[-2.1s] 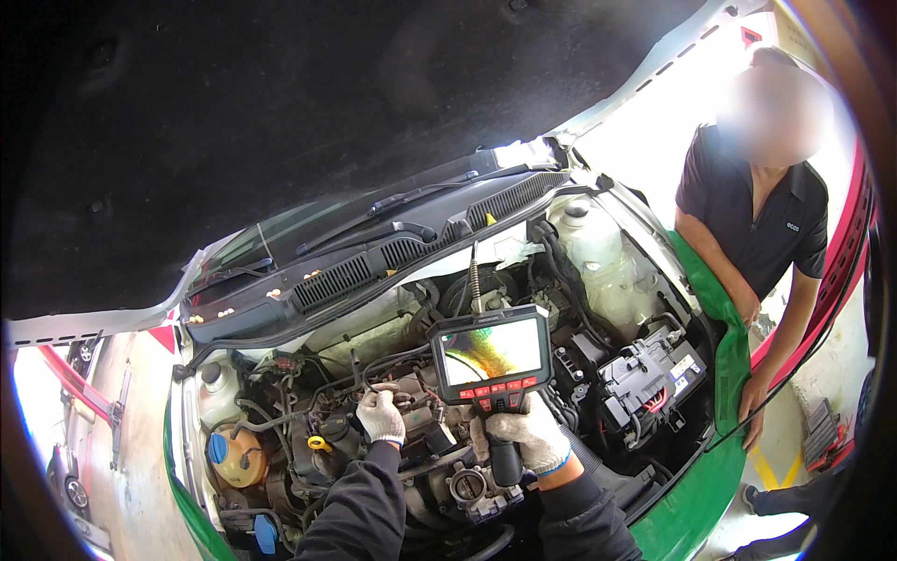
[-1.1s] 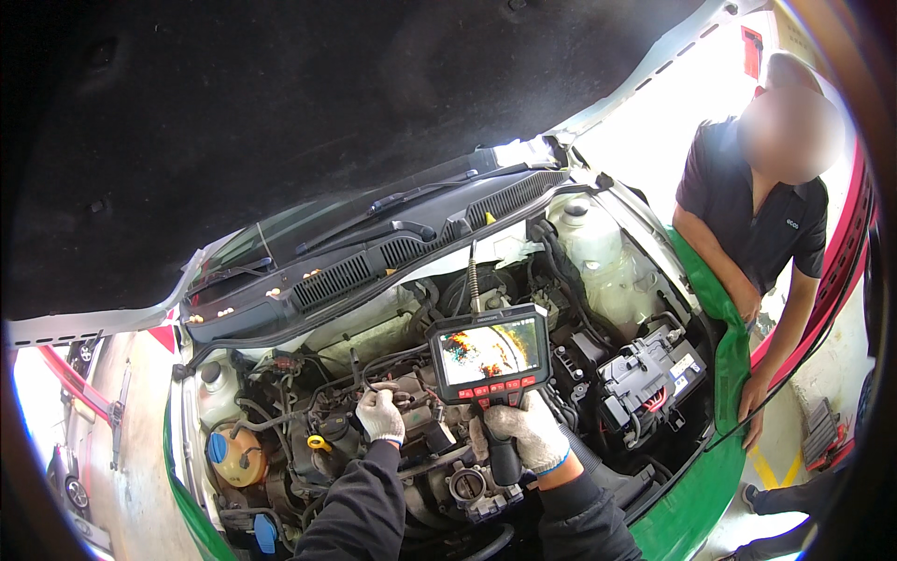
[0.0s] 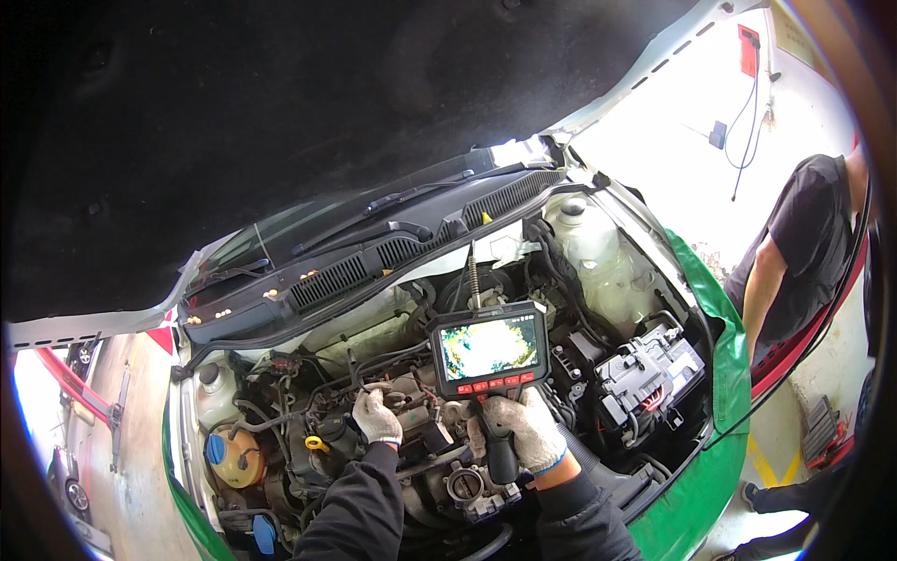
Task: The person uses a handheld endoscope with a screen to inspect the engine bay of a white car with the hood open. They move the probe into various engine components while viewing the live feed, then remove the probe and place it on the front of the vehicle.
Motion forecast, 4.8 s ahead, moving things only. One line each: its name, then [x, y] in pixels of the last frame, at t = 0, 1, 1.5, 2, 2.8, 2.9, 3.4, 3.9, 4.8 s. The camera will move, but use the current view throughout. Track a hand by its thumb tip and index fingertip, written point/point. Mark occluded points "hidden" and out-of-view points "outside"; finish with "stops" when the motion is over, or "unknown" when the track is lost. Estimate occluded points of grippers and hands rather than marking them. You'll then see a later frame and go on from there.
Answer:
left hand: [374, 389]/[384, 387] [375, 390]/[386, 387] [375, 390]/[386, 387] [376, 390]/[386, 386] [378, 389]/[390, 386] [380, 389]/[391, 386] [389, 392]/[394, 386] [393, 384]/[396, 379] [375, 380]/[382, 377]

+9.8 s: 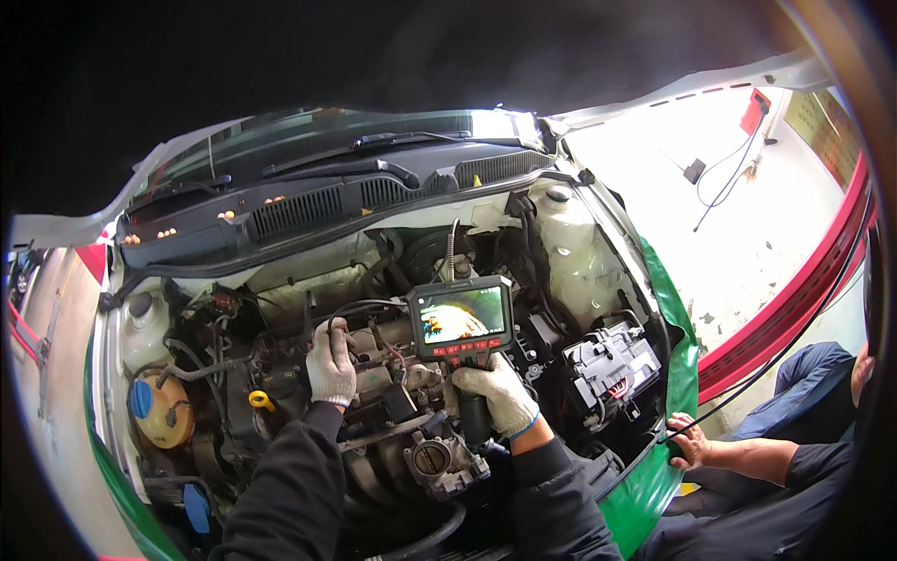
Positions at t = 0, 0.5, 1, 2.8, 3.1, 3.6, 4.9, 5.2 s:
black and red handheld endoscope with screen and probe cable: [462, 327] [477, 306] [477, 303] [475, 339] stops
left hand: [337, 330]/[342, 325] [348, 328]/[342, 316] [342, 325]/[338, 319] [354, 340]/[354, 356] [357, 330]/[349, 355] [353, 323]/[343, 349] [354, 337]/[351, 354] [357, 337]/[350, 354]
right hand: [456, 376]/[444, 358] [462, 364]/[457, 345] [459, 355]/[454, 337] [462, 389]/[454, 374] [466, 388]/[457, 372] [467, 383]/[458, 370] [469, 379]/[458, 361] [469, 391]/[456, 368]

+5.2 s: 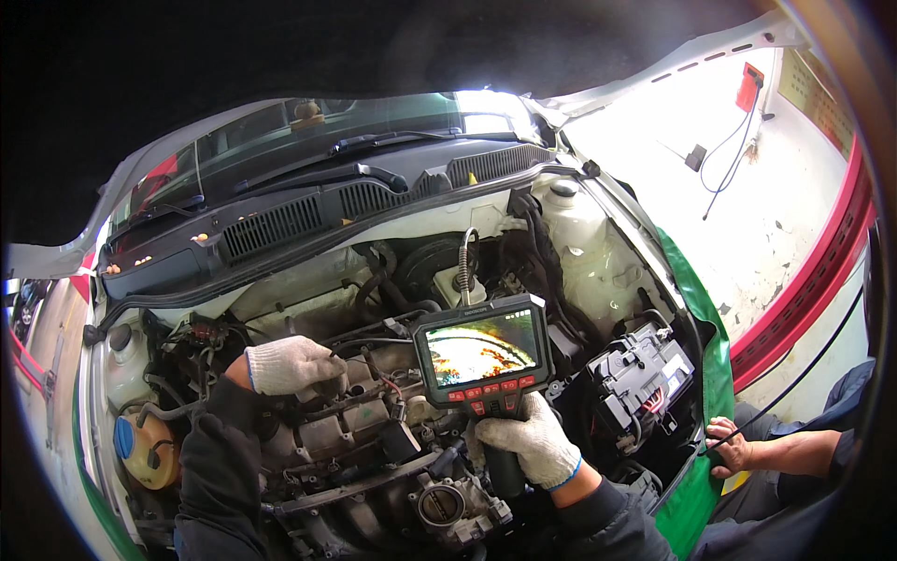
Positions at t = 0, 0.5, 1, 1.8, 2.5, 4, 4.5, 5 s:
black and red handheld endoscope with screen and probe cable: [484, 358] [485, 357] [486, 356] [485, 356] [484, 356] [485, 360] [467, 352] [536, 329]
left hand: [345, 367]/[341, 387] [344, 368]/[341, 388] [344, 369]/[342, 387] [341, 370]/[342, 386] [342, 368]/[342, 385] [341, 370]/[342, 378] [335, 370]/[335, 379] [297, 292]/[297, 321]
right hand: [481, 428]/[463, 399] [482, 421]/[465, 403] [481, 421]/[463, 401] [482, 411]/[467, 402] [496, 392]/[473, 393] [488, 416]/[468, 399] [487, 400]/[465, 374] [532, 369]/[497, 360]

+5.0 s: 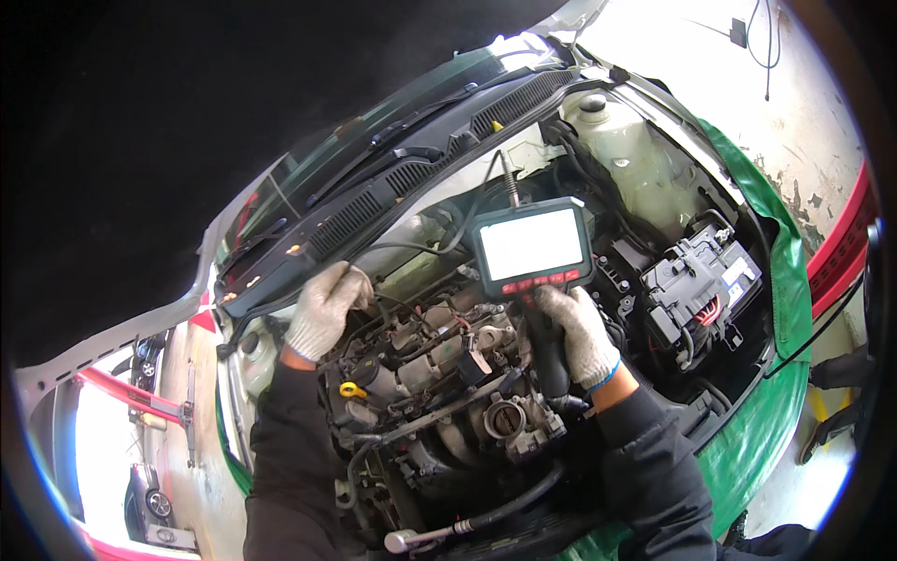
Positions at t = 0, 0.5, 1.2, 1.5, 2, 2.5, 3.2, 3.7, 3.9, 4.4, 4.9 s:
black and red handheld endoscope with screen and probe cable: [533, 257] [541, 421] outside [491, 554] outside outside stops
oil dipstick with yellow handle: [350, 390] [350, 390] [350, 390] [350, 390] [350, 390] [350, 390] [360, 384] [356, 387] [359, 386] [307, 367] [287, 341]
left hand: [358, 272]/[365, 290] outside outside outside outside outside stops
right hand: [542, 292]/[517, 288] [563, 458]/[527, 456] outside outside/[521, 560] outside [373, 379]/[379, 369] [386, 372]/[390, 361] [386, 383]/[389, 360] [388, 375]/[389, 356] [332, 342]/[330, 322] [280, 288]/[300, 265]

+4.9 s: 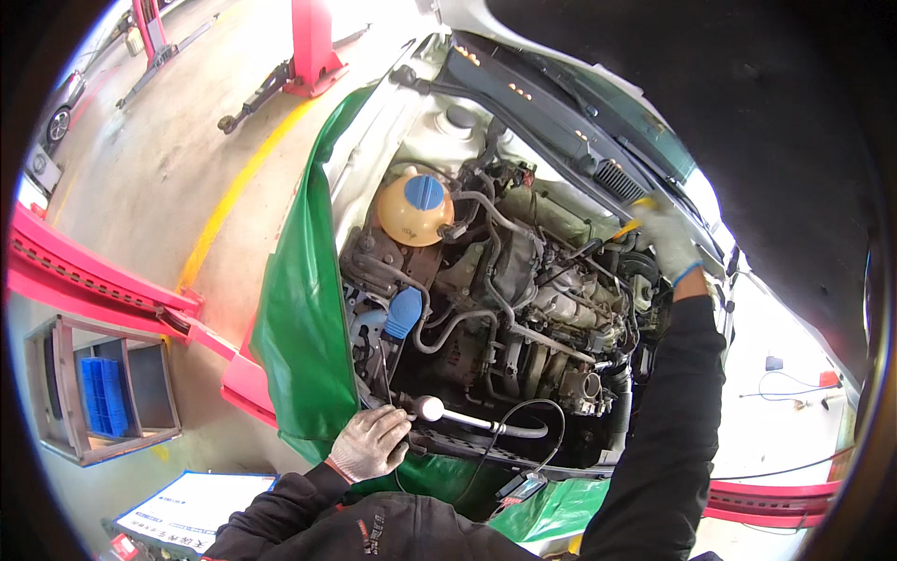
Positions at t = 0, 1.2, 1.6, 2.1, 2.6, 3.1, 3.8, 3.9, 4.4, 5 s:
oil dipstick with yellow handle: [605, 240] hidden [538, 425] outside [466, 441] outside outside outside outside outside
left hand: [402, 444]/[408, 425] [410, 451]/[413, 433] [238, 498]/[338, 502] [185, 455]/[218, 503] [93, 420]/[105, 422] [195, 559]/[298, 544] outside outside outside [134, 363]/[147, 393]
right hand: [632, 209]/[634, 205] [766, 486]/[757, 478] [678, 529]/[673, 526] [614, 523]/[614, 506] [636, 518]/[650, 501] [624, 525]/[623, 515] [633, 545]/[632, 535] [631, 546]/[630, 536] [608, 545]/[615, 536] outside

